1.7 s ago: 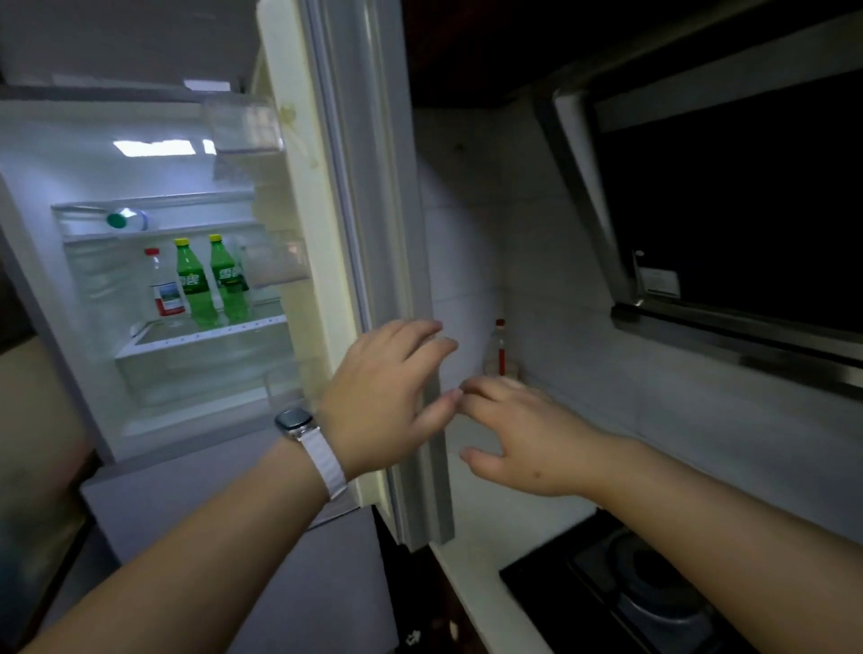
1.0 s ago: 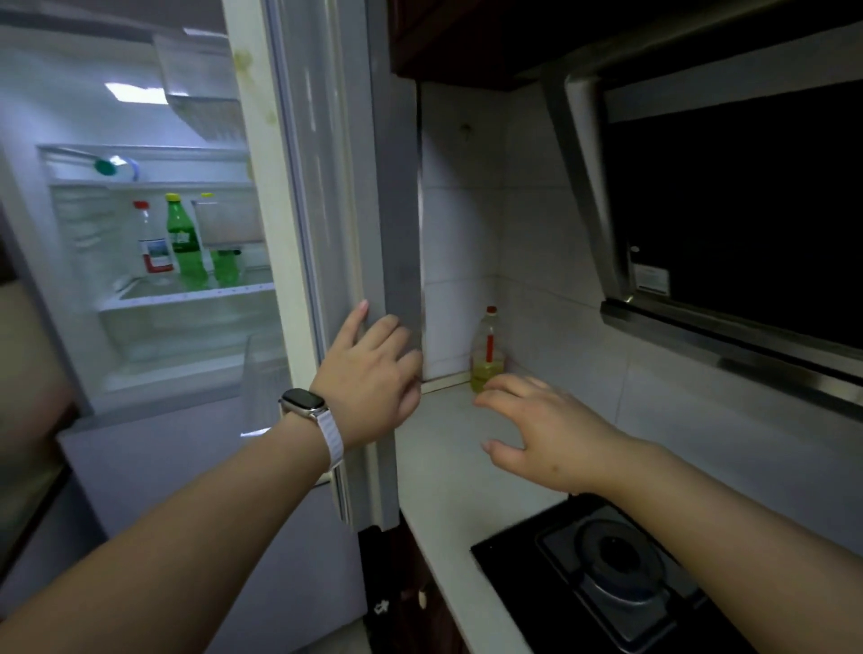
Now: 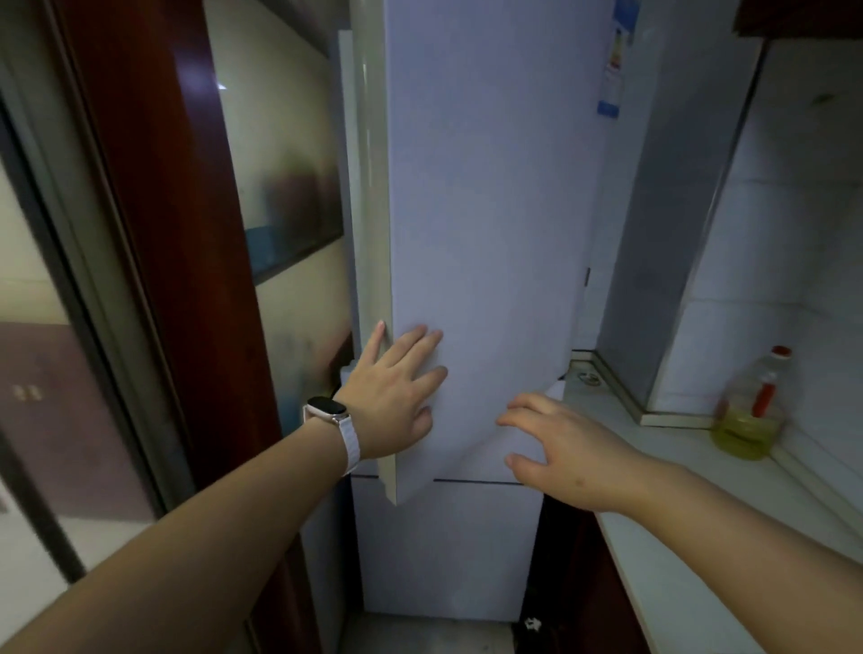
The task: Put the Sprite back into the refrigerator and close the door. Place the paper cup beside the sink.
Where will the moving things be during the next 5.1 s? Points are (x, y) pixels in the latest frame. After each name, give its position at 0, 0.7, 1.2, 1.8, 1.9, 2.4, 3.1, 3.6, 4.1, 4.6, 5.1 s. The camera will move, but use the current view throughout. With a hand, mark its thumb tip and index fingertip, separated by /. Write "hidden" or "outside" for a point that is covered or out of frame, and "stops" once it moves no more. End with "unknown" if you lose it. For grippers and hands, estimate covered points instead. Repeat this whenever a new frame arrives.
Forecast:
white upper refrigerator door: (479, 202) (428, 179) (442, 205) (456, 206) (458, 207) (467, 198) (432, 197) (432, 197) (432, 197) hidden hidden
left hand: (421, 409)/(434, 370) (378, 344)/(383, 308) (370, 329)/(377, 299) (387, 325)/(384, 284) (388, 324)/(384, 281) (389, 315)/(390, 276) (410, 340)/(414, 319) (467, 409)/(482, 388) (653, 617)/(687, 570) unknown
right hand: (503, 456)/(492, 418) (415, 393)/(415, 373) (405, 361)/(404, 345) (422, 331)/(417, 313) (426, 325)/(421, 307) (441, 326)/(437, 307) (446, 357)/(449, 332) (514, 443)/(529, 410) outside unknown

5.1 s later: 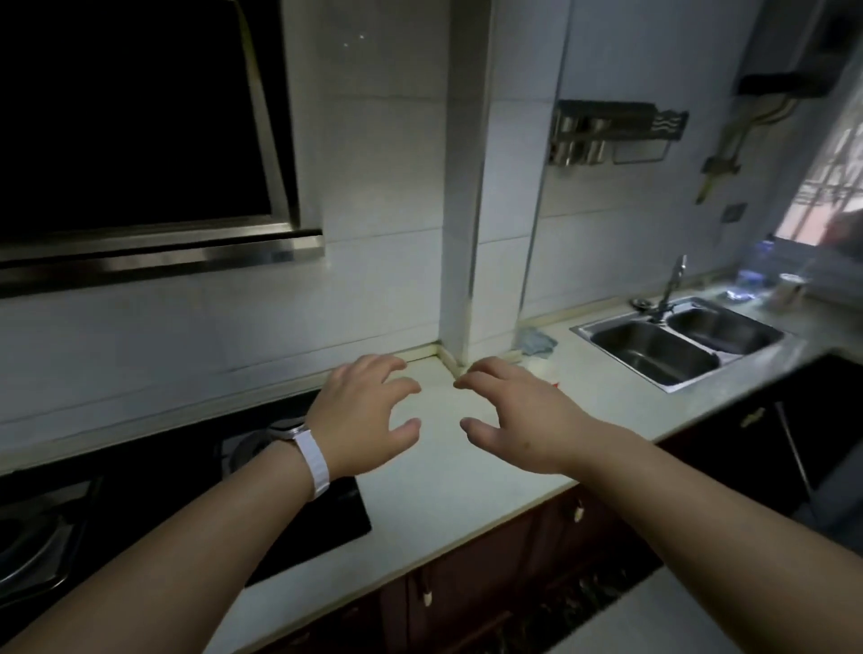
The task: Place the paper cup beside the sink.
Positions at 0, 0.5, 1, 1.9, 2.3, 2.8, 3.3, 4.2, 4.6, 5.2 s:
red and white paper cup: (542, 372) (542, 372) (542, 372) (542, 372) (542, 372) (546, 379) (546, 380) (556, 358) (602, 343) (741, 321)
left hand: (416, 422)/(417, 390) (500, 363)/(504, 342) (562, 355)/(562, 335) (589, 368)/(568, 350) (571, 375)/(526, 371) (563, 384)/(529, 381) (566, 385)/(535, 374) (572, 372)/(555, 348) (623, 353)/(597, 335) (767, 336)/(742, 310)
right hand: (462, 417)/(453, 377) (528, 367)/(531, 341) (596, 355)/(598, 334) (644, 356)/(632, 341) (613, 351)/(604, 339) (578, 358)/(568, 345) (577, 362)/(567, 352) (606, 347)/(598, 336) (648, 345)/(643, 331) (800, 342)/(792, 323)

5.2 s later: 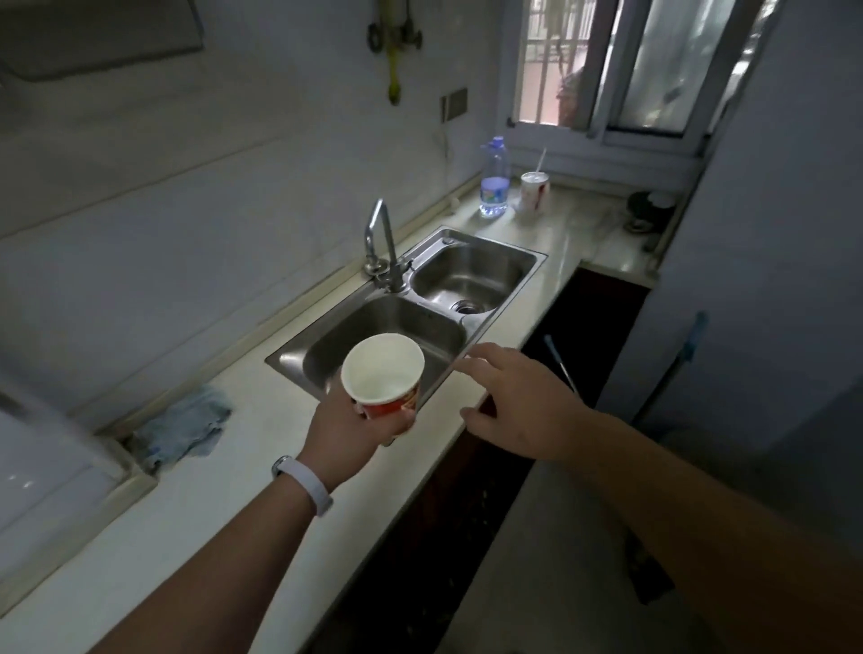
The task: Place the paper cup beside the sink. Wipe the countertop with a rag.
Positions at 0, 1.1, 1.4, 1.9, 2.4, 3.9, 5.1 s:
red and white paper cup: (383, 379) (532, 268) (516, 216) (520, 168) (524, 146) (513, 205) (515, 201)
left hand: (413, 416)/(380, 356) (558, 285)/(530, 251) (535, 232)/(516, 199) (543, 174)/(522, 159) (541, 154)/(533, 142) (526, 207)/(506, 200) (500, 174)/(479, 160)
right hand: (462, 412)/(456, 361) (604, 292)/(602, 265) (591, 234)/(591, 212) (582, 186)/(581, 171) (562, 167)/(557, 157) (542, 198)/(540, 192) (522, 159)/(509, 150)

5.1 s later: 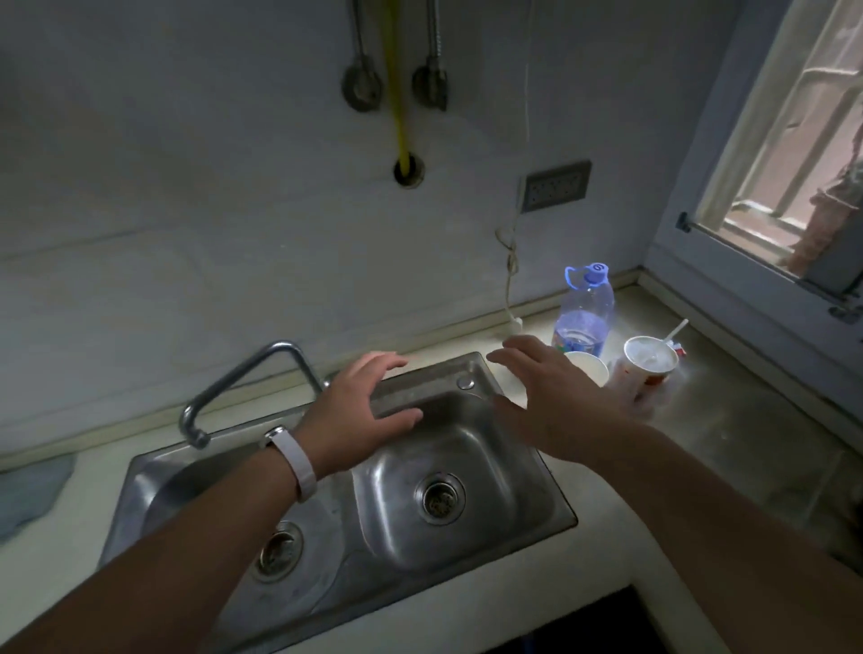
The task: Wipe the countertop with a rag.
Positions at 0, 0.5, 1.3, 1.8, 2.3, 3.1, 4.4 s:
left hand: (419, 415)/(408, 362) (155, 526)/(147, 440) outside outside outside outside outside
right hand: (492, 397)/(490, 358) (254, 463)/(251, 409) outside outside outside outside outside/(4, 495)

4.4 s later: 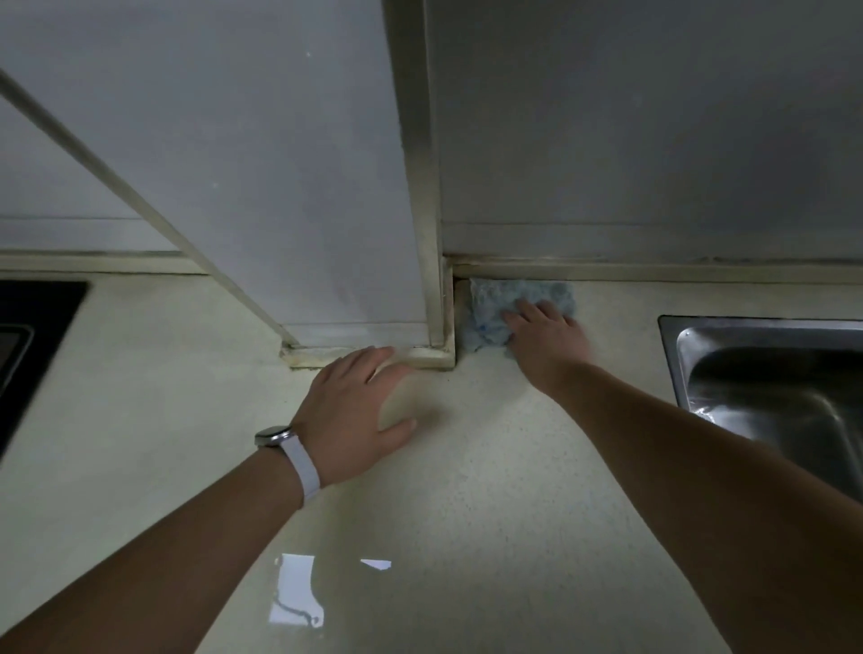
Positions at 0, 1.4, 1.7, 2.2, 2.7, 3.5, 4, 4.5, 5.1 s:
blue-gray rag: (519, 310) (281, 589) (275, 615) (304, 578) (326, 513) (362, 451) (289, 444) (220, 453) (157, 503)
left hand: (413, 421)/(406, 365) (150, 647)/(169, 554) outside/(169, 571) (173, 622)/(192, 544) (229, 543)/(239, 483) (258, 479)/(257, 435) (175, 497)/(174, 450) (79, 530)/(101, 484) (26, 568)/(56, 516)
right hand: (514, 340)/(504, 307) (281, 621)/(288, 572) (240, 653)/(274, 579) (250, 577)/(307, 508) (281, 512)/(333, 450) (320, 476)/(339, 401) (250, 472)/(263, 404) (191, 476)/(191, 421) (129, 530)/(120, 478)

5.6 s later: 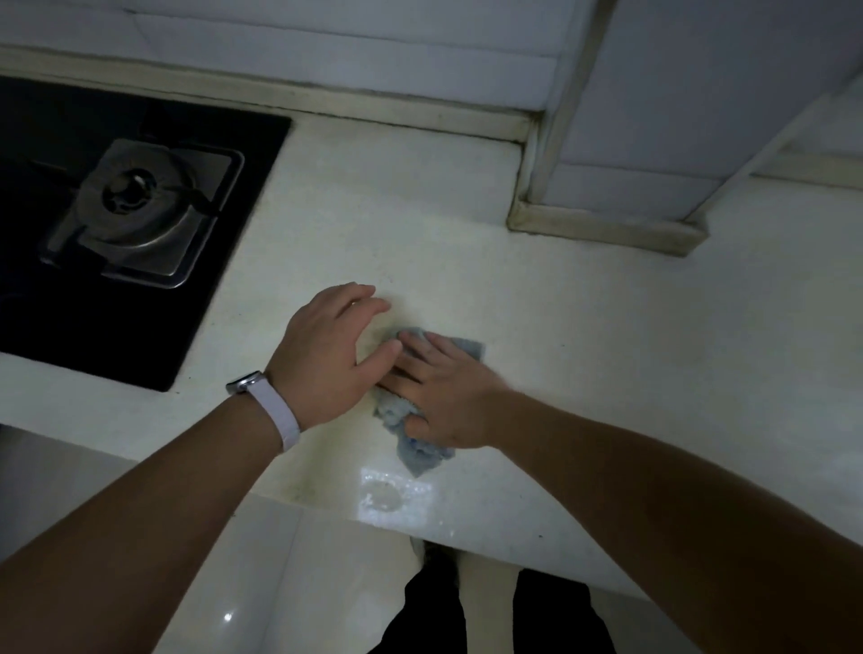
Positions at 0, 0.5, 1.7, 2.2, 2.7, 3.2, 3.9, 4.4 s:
blue-gray rag: (426, 396) (546, 414) (751, 312) (818, 324) (817, 422) (713, 441) (566, 295) (404, 307)
left hand: (394, 344)/(383, 312) (568, 330)/(552, 290) (772, 309)/(731, 280) (811, 316)/(785, 277) (773, 345)/(748, 299) (714, 349)/(679, 303) (550, 281)/(522, 259) (395, 309)/(382, 284)
right hand: (402, 419)/(379, 373) (520, 429)/(502, 367) (722, 300)/(726, 259) (786, 309)/(803, 270) (771, 403)/(802, 364) (660, 438)/(693, 384) (516, 299)/(528, 253) (363, 340)/(358, 278)

